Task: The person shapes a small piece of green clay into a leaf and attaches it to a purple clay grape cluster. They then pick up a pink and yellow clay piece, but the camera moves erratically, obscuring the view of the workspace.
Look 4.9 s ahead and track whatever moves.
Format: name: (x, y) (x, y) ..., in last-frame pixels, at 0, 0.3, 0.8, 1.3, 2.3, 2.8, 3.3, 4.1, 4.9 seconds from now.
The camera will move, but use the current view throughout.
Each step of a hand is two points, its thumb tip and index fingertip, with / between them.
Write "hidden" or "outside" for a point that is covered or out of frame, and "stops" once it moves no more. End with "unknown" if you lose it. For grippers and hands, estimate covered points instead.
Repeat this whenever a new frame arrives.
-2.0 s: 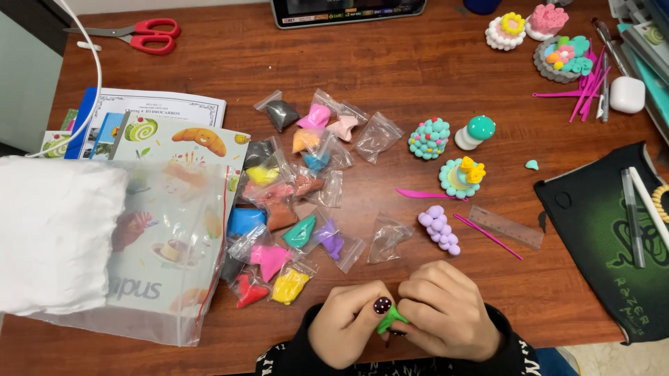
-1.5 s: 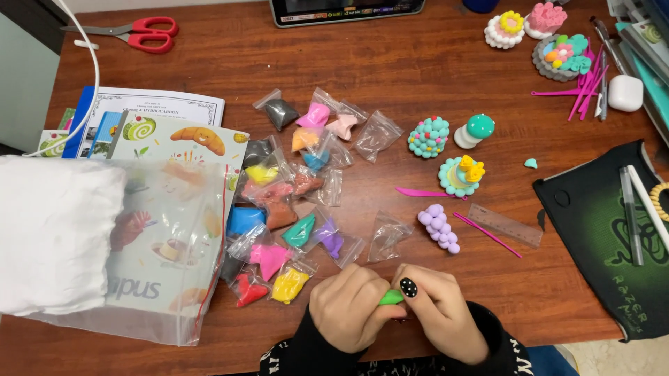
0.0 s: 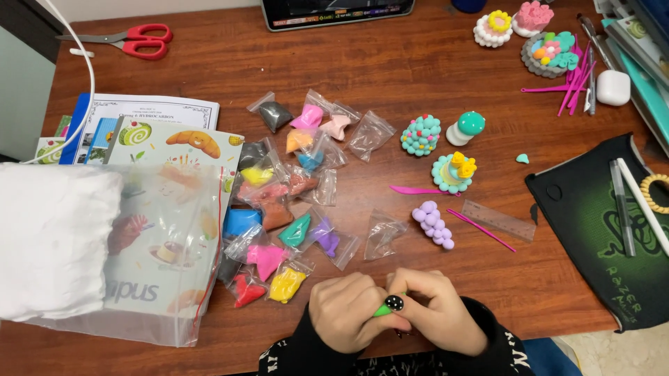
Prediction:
larger green clay lump: (383, 309) (381, 310) (378, 317) (340, 304) (424, 298) (483, 295) (497, 281) (449, 290) (429, 292)
small clear zip bag: (385, 235) (385, 235) (385, 235) (385, 235) (385, 235) (385, 235) (443, 251) (421, 274) (417, 286)
left hand: (410, 323)/(376, 308) (409, 328)/(373, 311) (406, 338)/(369, 317) (352, 300)/(354, 305) (409, 302)/(435, 298) (409, 237)/(365, 223) (440, 269)/(423, 243) (437, 292)/(418, 249) (434, 302)/(409, 268)
right hand: (385, 299)/(398, 311) (392, 300)/(397, 312) (386, 308)/(396, 320) (461, 255)/(454, 245) (417, 305)/(424, 284) (474, 289)/(477, 281) (498, 281)/(490, 267) (448, 288)/(439, 282) (445, 287)/(444, 282)

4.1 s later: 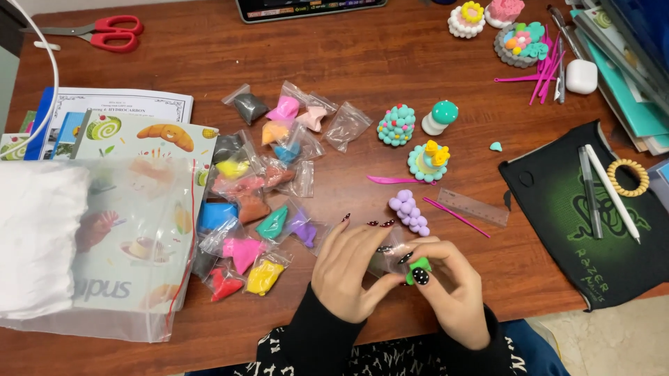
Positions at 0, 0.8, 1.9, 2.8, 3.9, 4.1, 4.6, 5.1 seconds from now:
larger green clay lump: (418, 268) (395, 270) (371, 271) (330, 204) stops
small clear zip bag: (390, 254) (384, 264) (376, 267) (320, 207) stops
left hand: (407, 271)/(388, 230) (402, 281)/(378, 248) (402, 284)/(379, 245) (348, 237)/(330, 192) (284, 220)/(337, 178) (304, 222)/(359, 184) (274, 224)/(327, 175) (302, 225)/(356, 183)
right hand: (418, 267)/(410, 262) (414, 266)/(414, 261) (402, 289)/(383, 259) (380, 270)/(383, 250) (366, 312)/(337, 288) (362, 295)/(339, 262) (374, 305)/(346, 276) (361, 299)/(334, 271)

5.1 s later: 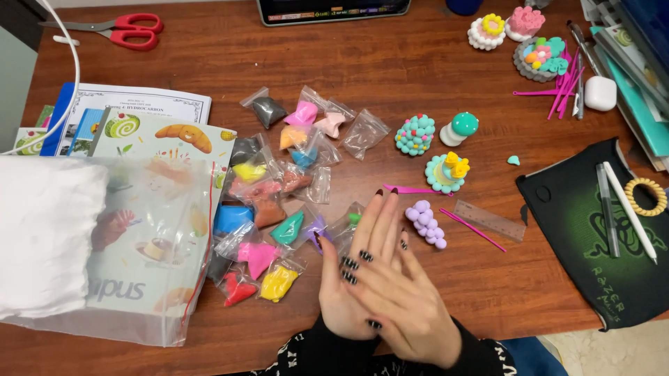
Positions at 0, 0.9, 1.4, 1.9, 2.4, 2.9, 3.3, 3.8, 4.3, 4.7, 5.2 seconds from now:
small green clay leaf piece: hidden hidden hidden (380, 279) (440, 262) (417, 265) (398, 268) (373, 271) (375, 266) (373, 271) (370, 276)
left hand: (322, 238)/(378, 197) (304, 237)/(362, 194) (324, 235)/(379, 197) (331, 239)/(385, 202) (328, 235)/(371, 196) (310, 233)/(362, 192) (313, 236)/(367, 191) (332, 236)/(385, 202) (323, 235)/(376, 196) (334, 238)/(383, 201) (335, 237)/(387, 204)
right hand: (379, 316)/(351, 286) (391, 321)/(364, 291) (378, 321)/(350, 294) (383, 279)/(376, 266) (448, 252)/(431, 267) (376, 317)/(368, 286) (387, 323)/(364, 296) (396, 290)/(379, 265) (408, 297)/(385, 267) (399, 303)/(375, 272) (391, 297)/(373, 267)

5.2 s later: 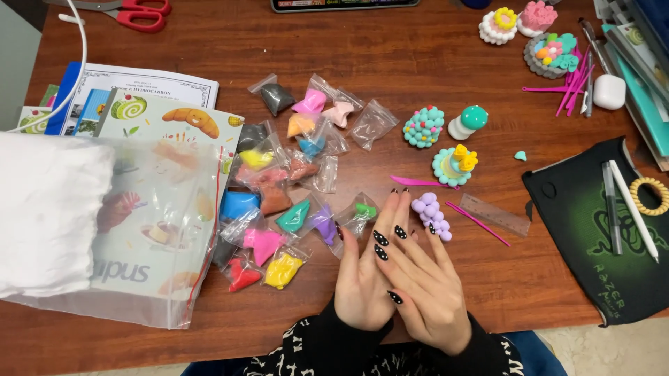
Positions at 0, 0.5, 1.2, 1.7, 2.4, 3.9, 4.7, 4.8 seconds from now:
left hand: (344, 228)/(397, 197) (327, 229)/(382, 188) (335, 231)/(382, 190) (337, 231)/(387, 192) (339, 232)/(398, 198) (331, 234)/(385, 195) (336, 231)/(392, 196) (322, 231)/(380, 189)
right hand: (399, 290)/(381, 259) (403, 315)/(378, 287) (400, 313)/(375, 281) (396, 288)/(378, 260) (400, 300)/(377, 272) (380, 313)/(375, 274) (377, 315)/(373, 273) (380, 322)/(374, 281)

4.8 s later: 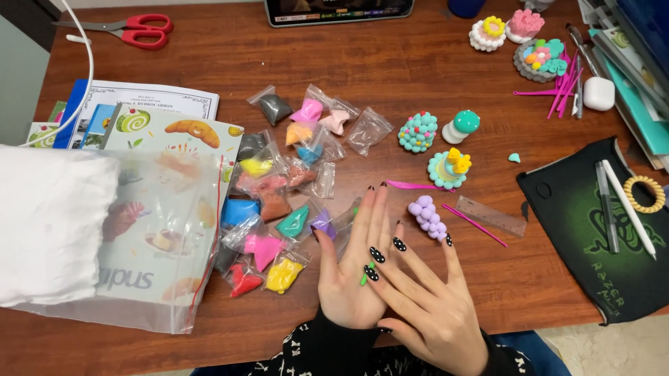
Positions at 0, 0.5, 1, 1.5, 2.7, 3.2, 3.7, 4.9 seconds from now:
small green clay leaf piece: (367, 273) (368, 274) (373, 265) (434, 269) (443, 265) (433, 264) (439, 264) (425, 265)
left hand: (319, 231)/(374, 190) (327, 230)/(384, 193) (327, 229)/(386, 191) (383, 245)/(431, 222) (423, 259)/(424, 261) (418, 256)/(421, 255) (421, 260)/(422, 262) (412, 258)/(420, 261)
right hand: (377, 319)/(371, 279) (377, 316)/(374, 278) (386, 297)/(377, 269) (443, 269)/(432, 265) (447, 267)/(440, 264) (439, 264)/(436, 253) (442, 266)/(442, 256) (428, 266)/(429, 261)

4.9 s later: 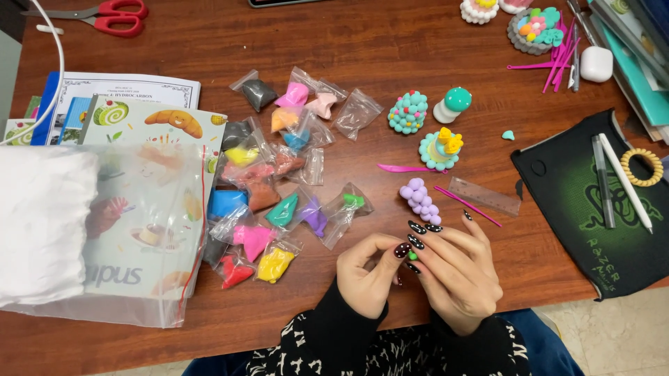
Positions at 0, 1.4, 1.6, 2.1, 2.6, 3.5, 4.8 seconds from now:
small green clay leaf piece: (412, 254) (425, 268) (431, 284) (476, 227) (440, 217) (454, 271) (385, 162)
purple clay grape cluster: (420, 200) (420, 200) (420, 200) (420, 200) (414, 199) (426, 275) (351, 226)
left hand: (399, 247)/(408, 250) (427, 272)/(425, 274) (429, 284)/(424, 285) (401, 230)/(414, 235) (411, 213)/(388, 184) (441, 290)/(412, 252) (357, 240)/(314, 210)
right hand: (415, 255)/(415, 249) (442, 276)/(417, 248) (438, 295)/(416, 269) (478, 231)/(476, 222) (445, 215)/(434, 210) (465, 269)/(451, 257) (490, 204)/(478, 188)

